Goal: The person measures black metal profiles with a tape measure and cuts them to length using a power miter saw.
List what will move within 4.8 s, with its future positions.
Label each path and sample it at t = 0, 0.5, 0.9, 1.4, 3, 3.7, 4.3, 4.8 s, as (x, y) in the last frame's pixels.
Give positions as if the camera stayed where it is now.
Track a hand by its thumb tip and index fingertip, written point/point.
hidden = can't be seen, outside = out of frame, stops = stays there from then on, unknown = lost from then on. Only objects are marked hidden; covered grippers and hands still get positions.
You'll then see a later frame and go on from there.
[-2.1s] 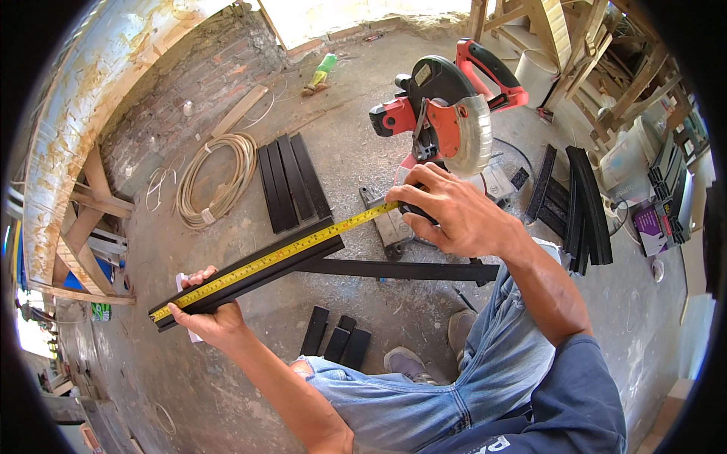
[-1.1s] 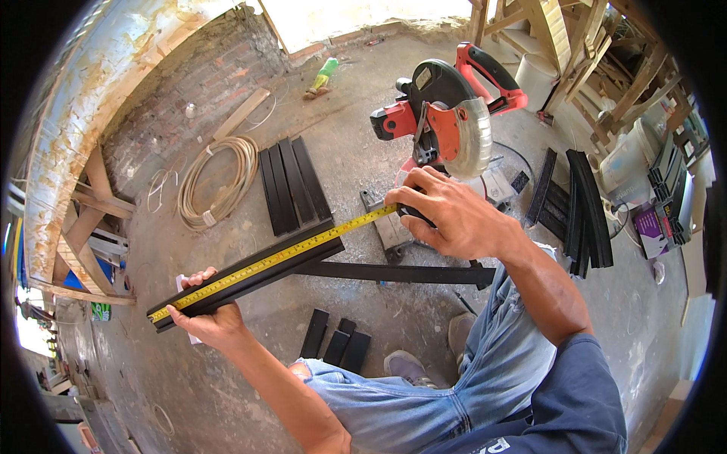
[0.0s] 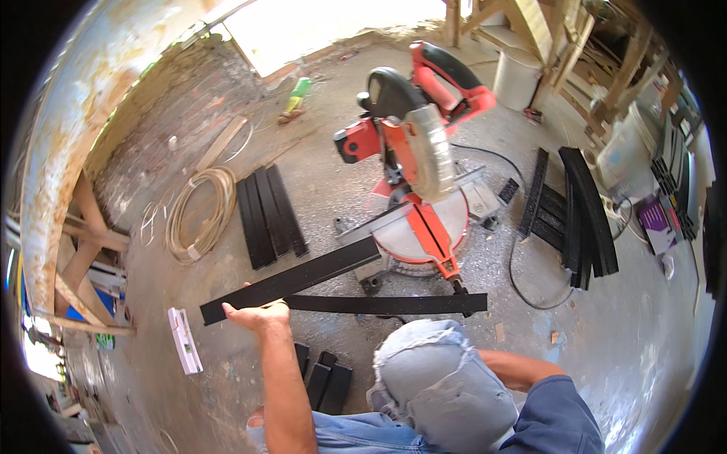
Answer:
black metal profile: (291, 281) (328, 255) (281, 262) (273, 268) (350, 248) (352, 250) stops
red and black miter saw: (406, 134) (406, 134) (406, 134) (406, 134) (406, 134) (406, 134) (413, 134) (436, 179)
left hand: (223, 302)/(242, 282) (275, 281)/(290, 271) (239, 297)/(254, 282) (230, 306)/(245, 290) (315, 260)/(316, 260) (390, 245)/(388, 227) (394, 243)/(393, 224) (403, 240)/(398, 224)
right hand: (401, 358)/(394, 352) (410, 250)/(415, 235) (385, 275)/(389, 249) (354, 295)/(355, 275) (403, 237)/(408, 234) (418, 239)/(419, 231) (436, 76)/(439, 59) (501, 186)/(517, 150)

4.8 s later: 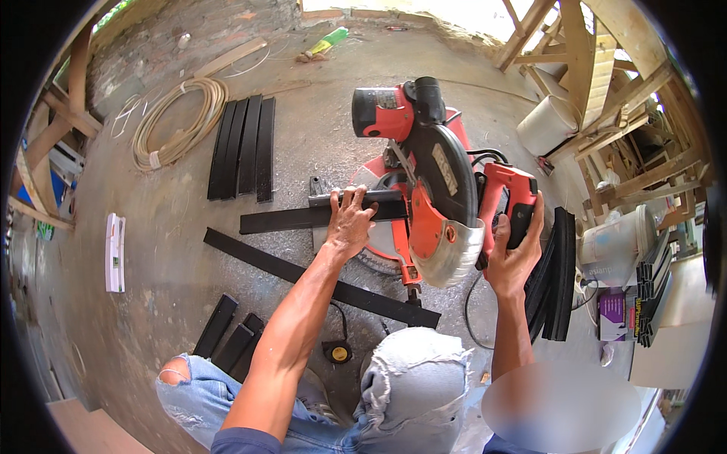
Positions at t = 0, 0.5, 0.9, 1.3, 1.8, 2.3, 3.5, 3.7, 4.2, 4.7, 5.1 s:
right hand: (505, 218)/(535, 192) (511, 208)/(540, 185) (512, 208)/(542, 184) (510, 214)/(539, 191) (512, 214)/(542, 190) (512, 212)/(536, 187) (543, 165)/(510, 186) (540, 157)/(510, 182) (535, 163)/(497, 189) (527, 167)/(493, 193) (528, 168)/(493, 196)

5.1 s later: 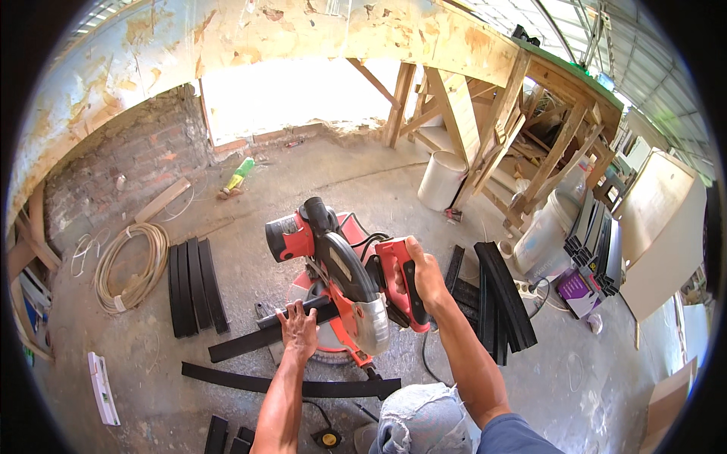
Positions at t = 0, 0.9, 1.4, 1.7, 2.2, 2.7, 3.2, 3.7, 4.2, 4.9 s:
right hand: (413, 235)/(396, 269) (412, 238)/(396, 268) (413, 240)/(396, 270) (414, 240)/(396, 271) (413, 241)/(394, 270) (413, 242)/(395, 272) (413, 242)/(397, 272) (414, 242)/(397, 272) (412, 243)/(395, 273) (404, 245)/(391, 282)

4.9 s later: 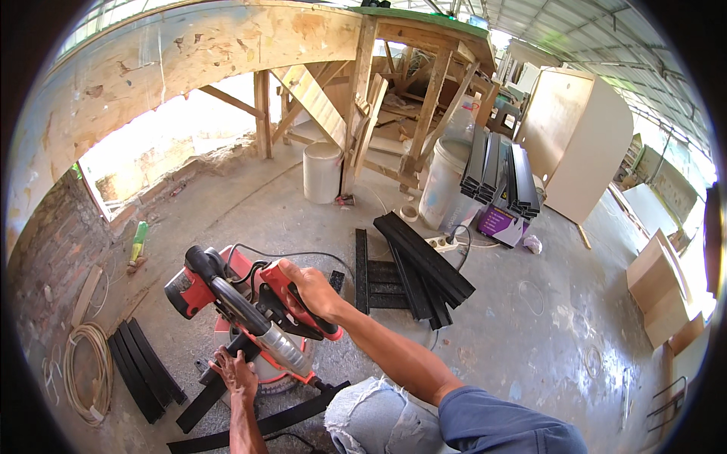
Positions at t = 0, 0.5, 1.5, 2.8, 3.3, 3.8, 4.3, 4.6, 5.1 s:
right hand: (285, 260)/(291, 299) (289, 269)/(292, 302) (311, 294)/(302, 316) (282, 243)/(286, 281) (283, 243)/(287, 281) (285, 245)/(288, 283) (289, 256)/(291, 292) (288, 261)/(292, 299) (293, 275)/(294, 307)

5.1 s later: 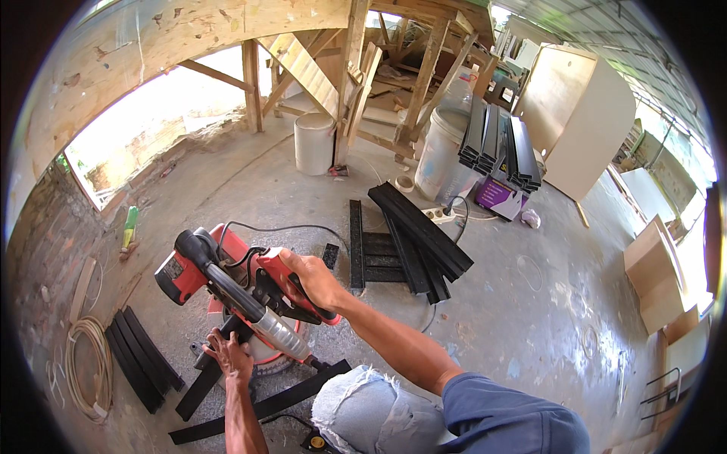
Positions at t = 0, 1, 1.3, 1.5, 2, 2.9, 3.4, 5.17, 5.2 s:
black metal profile: (211, 372) (213, 372) (218, 363) (219, 366) (170, 382) (104, 419) (152, 408) (152, 434) (152, 434)
black and yellow tape measure: (316, 442) hidden hidden hidden hidden (227, 340) (162, 372) (172, 386) (172, 385)
red and black miter saw: (242, 295) (212, 263) (205, 253) (211, 252) (205, 255) stops
left hand: (245, 353)/(234, 335) (248, 348)/(234, 334) (199, 378)/(178, 386) (190, 392)/(196, 407) (126, 390)/(133, 392) (95, 415)/(88, 411) (141, 389)/(147, 378) unknown
right hand: (284, 251)/(287, 284) (231, 203)/(241, 226) (207, 182)/(215, 202) (219, 178)/(226, 197) (333, 429)/(322, 425) (216, 334)/(203, 334) (164, 387)/(127, 345) (166, 399)/(160, 385) (167, 398)/(160, 384)

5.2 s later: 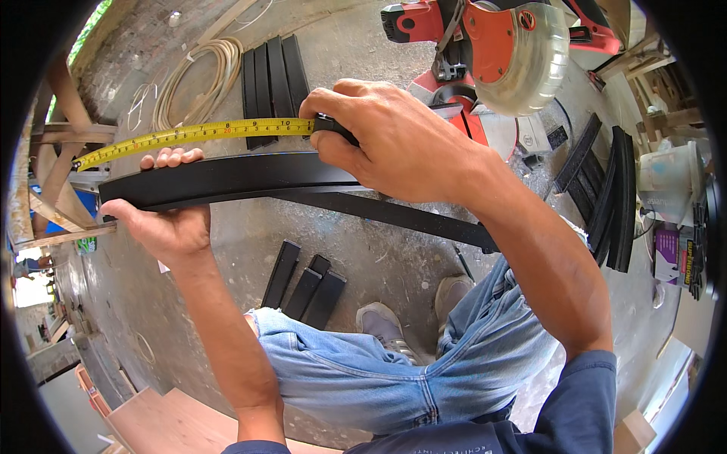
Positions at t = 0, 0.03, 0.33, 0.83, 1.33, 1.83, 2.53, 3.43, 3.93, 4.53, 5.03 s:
black metal profile: (241, 176) (241, 177) (239, 178) (211, 175) (210, 180) (210, 179) (212, 176) (206, 199) (367, 152) (379, 149) (378, 144)
black and yellow tape measure: (336, 128) (336, 127) (326, 146) (355, 150) (376, 113) (371, 107) (368, 107) (448, 112) hidden hidden hidden
left hand: (97, 219)/(147, 163) (96, 218)/(148, 161) (112, 217)/(154, 165) (117, 218)/(162, 160) (109, 252)/(125, 207) (105, 263)/(122, 220) (110, 259)/(123, 220) (138, 177)/(164, 172) (385, 144)/(380, 125) (435, 143)/(449, 122) (423, 147)/(439, 124)
right hand: (326, 140)/(322, 117) (327, 140)/(323, 117) (316, 155)/(308, 130) (346, 157)/(333, 136) (371, 125)/(347, 94) (366, 123)/(340, 88) (362, 121)/(337, 86) (432, 128)/(423, 91) (428, 278)/(423, 270) (448, 168)/(447, 166) (446, 133)/(446, 132)

